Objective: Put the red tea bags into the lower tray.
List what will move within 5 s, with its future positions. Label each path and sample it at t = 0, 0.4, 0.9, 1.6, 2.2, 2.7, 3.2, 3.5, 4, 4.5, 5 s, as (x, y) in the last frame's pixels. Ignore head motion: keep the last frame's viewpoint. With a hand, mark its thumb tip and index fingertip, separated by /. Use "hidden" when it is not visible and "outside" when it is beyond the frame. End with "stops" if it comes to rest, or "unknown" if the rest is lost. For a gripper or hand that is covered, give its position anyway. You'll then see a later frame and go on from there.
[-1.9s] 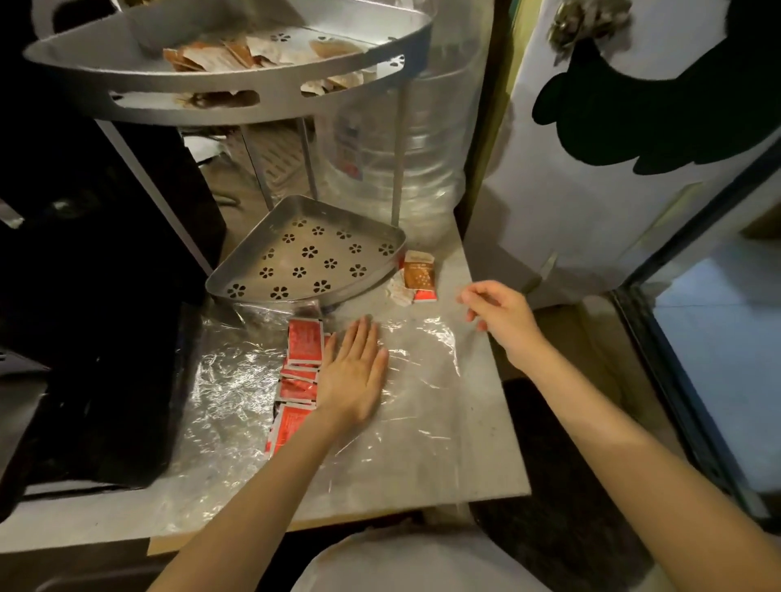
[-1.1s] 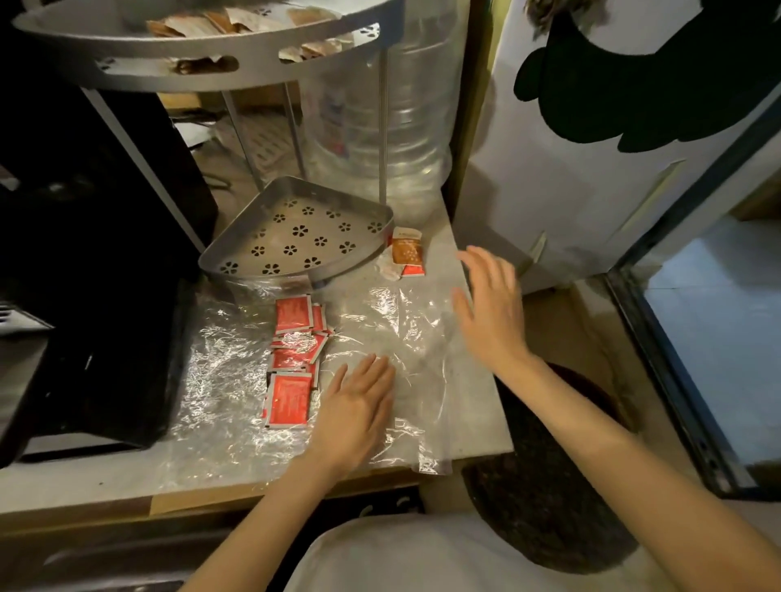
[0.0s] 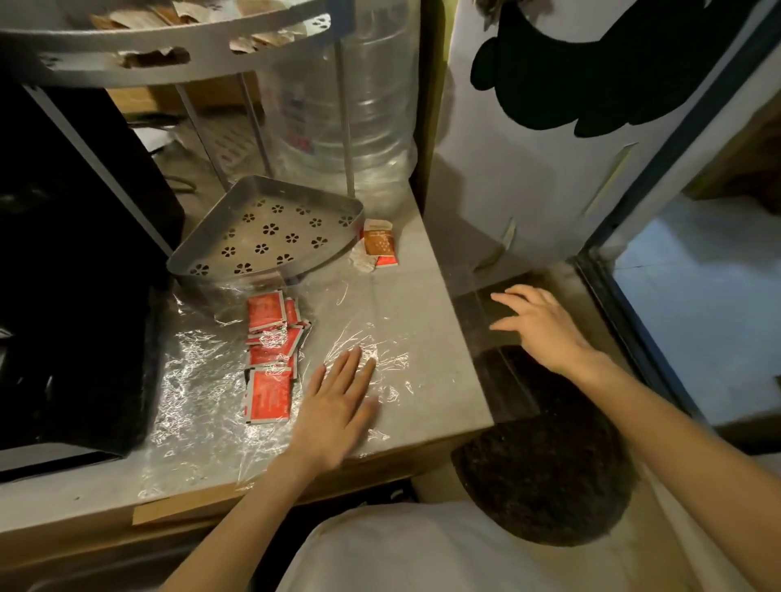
bunch of red tea bags: (273, 353) (273, 353) (273, 353) (287, 347) (303, 282) (316, 297) (311, 313) (311, 288) (316, 243) (289, 173) (259, 108)
clear plastic bag: (366, 360) (342, 358) (323, 373) (318, 369) (306, 314) (304, 320) (298, 334) (296, 317) (299, 271) (271, 208) (224, 153)
left hand: (374, 394)/(372, 353) (348, 369)/(357, 356) (313, 433)/(232, 415) (268, 433)/(247, 426) (214, 347)/(204, 310) (223, 319)/(221, 290) (220, 343)/(221, 311) (218, 326)/(219, 291) (222, 279)/(225, 229) (217, 206)/(212, 178) (188, 145)/(180, 136)
right hand: (523, 327)/(486, 320) (394, 288)/(374, 281) (325, 319)/(314, 283) (327, 305)/(332, 309) (366, 257)/(357, 258) (371, 274)/(364, 299) (334, 299)/(343, 308) (339, 276)/(339, 282) (332, 229)/(328, 244) (307, 189)/(296, 169) (275, 129)/(249, 64)

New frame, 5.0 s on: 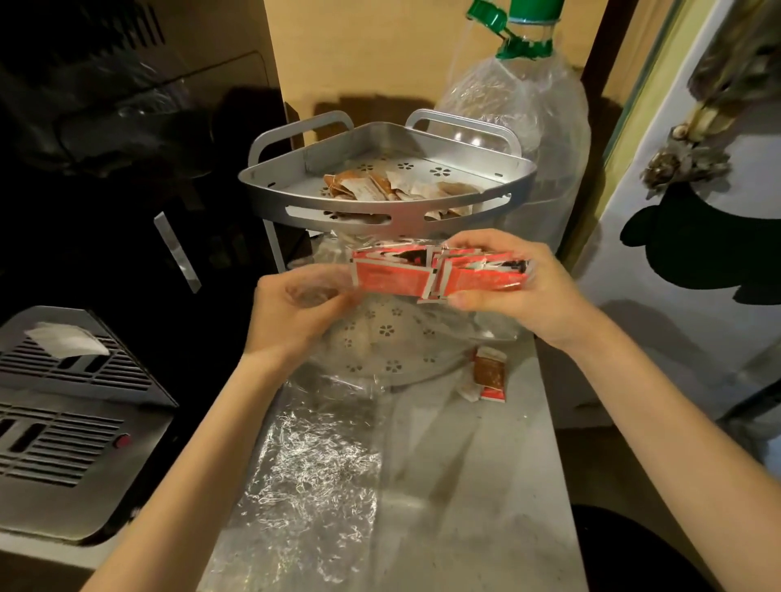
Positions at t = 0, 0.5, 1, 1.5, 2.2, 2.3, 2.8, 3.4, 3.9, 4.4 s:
bunch of red tea bags: (437, 272) (422, 318) (417, 336) (410, 315) (410, 342) (409, 341) (409, 348) (405, 336) (403, 341) (400, 342)
clear plastic bag: (397, 305) (382, 322) (385, 330) (385, 300) (398, 303) (398, 303) (395, 309) (396, 294) (396, 299) (392, 311)
left hand: (368, 291)/(364, 281) (350, 312)/(359, 294) (356, 331)/(345, 320) (350, 300)/(353, 292) (348, 297)/(348, 287) (348, 301)/(344, 293) (339, 323)/(338, 316) (322, 284)/(317, 269) (344, 333)/(332, 306) (342, 351)/(332, 326)
right hand: (450, 298)/(443, 241) (433, 340)/(433, 278) (420, 355)/(424, 319) (421, 306)/(420, 288) (449, 299)/(450, 290) (451, 309)/(449, 293) (453, 322)/(450, 319) (477, 274)/(478, 265) (470, 315)/(467, 299) (465, 340)/(465, 332)

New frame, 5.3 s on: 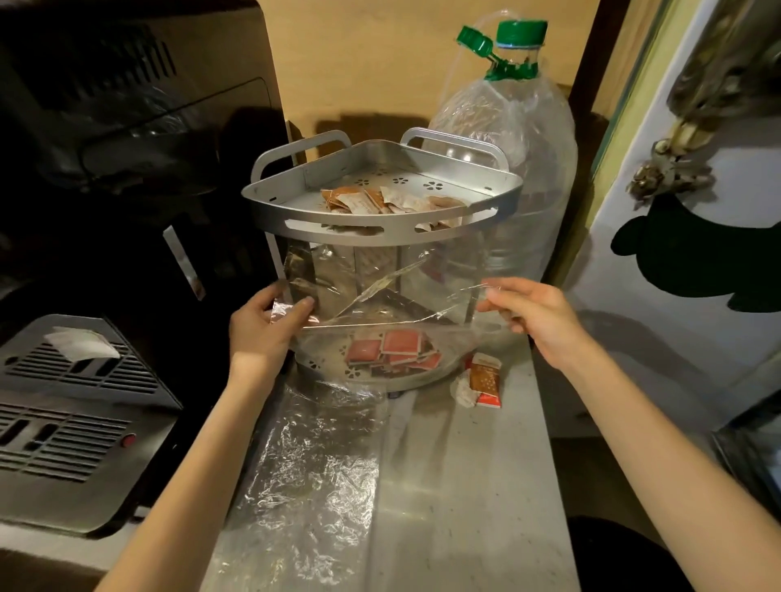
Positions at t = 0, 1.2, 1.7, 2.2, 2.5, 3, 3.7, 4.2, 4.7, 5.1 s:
clear plastic bag: (388, 311) (393, 428) (326, 433) (296, 467) (296, 480) (301, 480) (344, 401) stops
orange and white sachet: (484, 376) (484, 376) (484, 376) (484, 376) (484, 376) (484, 376) (484, 376) (485, 375) (493, 385) (513, 341)
orange and white sachet: (464, 389) (464, 389) (464, 389) (464, 389) (464, 389) (464, 389) (464, 389) (471, 391) (479, 393) (481, 372)
left hand: (311, 301)/(299, 284) (315, 423)/(316, 421) (313, 476)/(292, 397) (307, 488)/(303, 434) (320, 485)/(310, 439) (316, 483)/(309, 446) (469, 404)/(466, 376) (471, 399)/(464, 377) (462, 389)/(465, 389) (469, 354)/(467, 362)
right hand: (487, 292)/(482, 283) (471, 316)/(460, 304) (367, 319)/(357, 298) (318, 372)/(305, 364) (306, 384)/(293, 373) (336, 394)/(329, 390) (487, 383)/(492, 356) (478, 380)/(492, 361) (495, 382)/(498, 375) (509, 331)/(511, 325)

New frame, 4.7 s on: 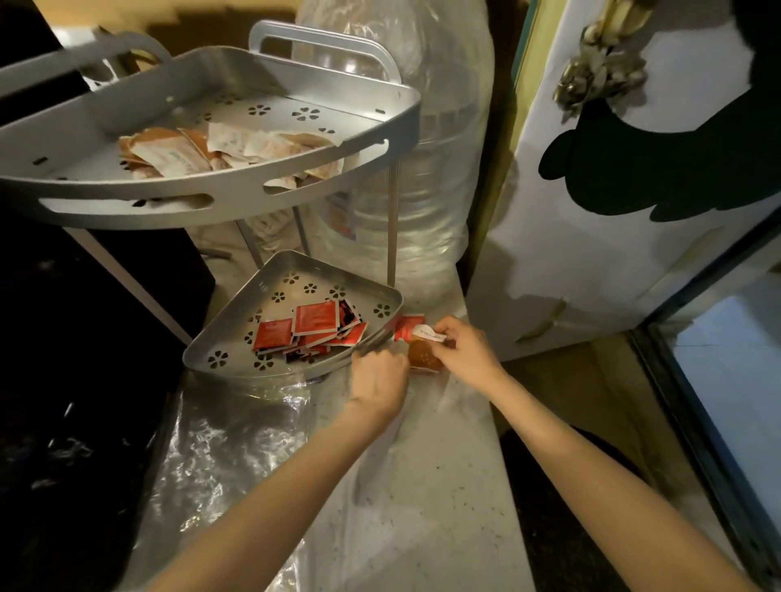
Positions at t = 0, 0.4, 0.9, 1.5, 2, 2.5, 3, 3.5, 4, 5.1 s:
orange and white sachet: (426, 345) (437, 306) (355, 41) (283, 125) stops
orange and white sachet: (411, 359) (404, 347) (264, 102) (216, 128) (213, 123) stops
pair of red tea bags: (410, 330) (410, 330) (410, 330) (410, 330) (410, 330) (410, 330) (410, 330) (423, 345) (413, 312) (292, 304)
left hand: (392, 358)/(397, 356) (387, 331)/(387, 338) (214, 52)/(235, 48) (190, 92)/(206, 90) (356, 64)/(382, 52) (414, 329)/(409, 314) (424, 349)/(422, 312) (419, 354)/(425, 322) (407, 325)/(409, 297) (291, 309)/(294, 298)
right hand: (427, 342)/(430, 335) (431, 295)/(432, 287) (366, 21)/(363, 4) (285, 101)/(280, 97) (353, 52)/(328, 41) (438, 282)/(435, 268) (420, 355)/(432, 323) (423, 357)/(432, 337) (408, 321)/(412, 286) (306, 292)/(306, 282)

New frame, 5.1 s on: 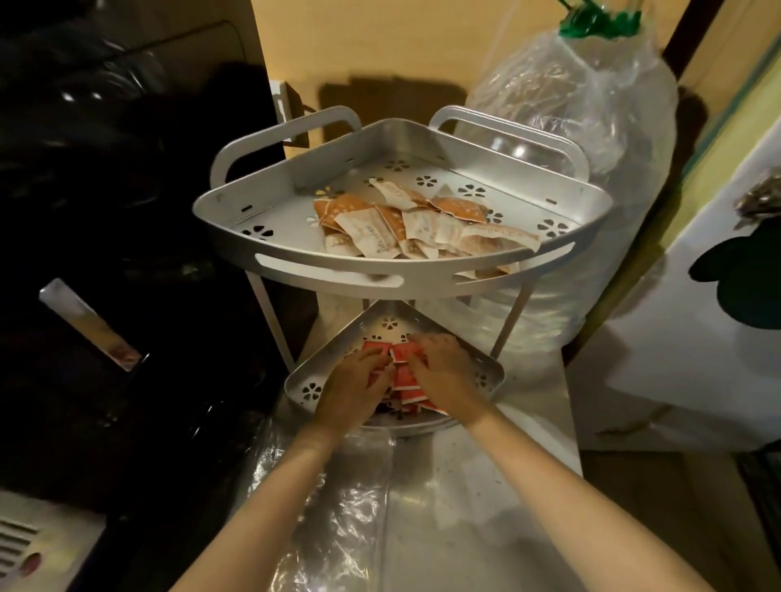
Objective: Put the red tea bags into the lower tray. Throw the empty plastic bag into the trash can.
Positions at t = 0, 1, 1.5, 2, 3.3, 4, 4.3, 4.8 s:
clear plastic bag: (330, 513) outside outside outside (402, 527) outside outside outside
crinkled clear plastic bag: hidden outside outside outside (397, 484) (375, 588) outside outside
left hand: (394, 362)/(396, 350) (300, 556)/(277, 509) (312, 558)/(277, 503) (318, 537)/(278, 489) (351, 466)/(350, 423) (299, 549)/(294, 538) outside outside
right hand: (409, 347)/(407, 335) (357, 534)/(385, 492) (353, 563)/(359, 557) (426, 530)/(420, 506) (471, 484)/(474, 438) (428, 472)/(424, 475) outside/(317, 549) outside

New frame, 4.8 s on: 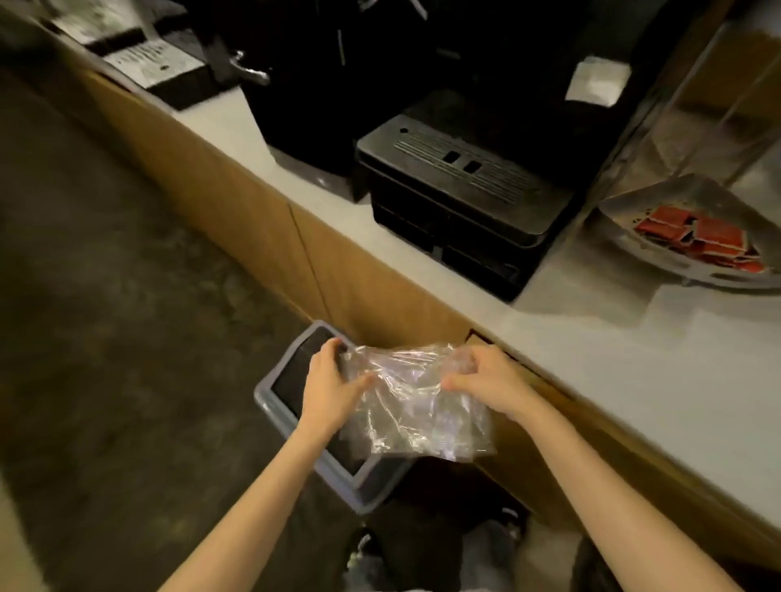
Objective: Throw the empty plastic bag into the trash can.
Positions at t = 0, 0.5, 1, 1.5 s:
clear plastic bag: (415, 403) (330, 417) stops
crinkled clear plastic bag: (415, 406) (330, 420) stops
black trash can swing lid: (305, 385) (305, 385) (348, 382) (332, 380)
left hand: (377, 371)/(346, 341) (324, 418)/(319, 400) (339, 419)/(331, 418) (318, 418)/(326, 415)
right hand: (437, 386)/(445, 370) (344, 409)/(343, 401) (337, 424)/(340, 407) (320, 426)/(348, 387)

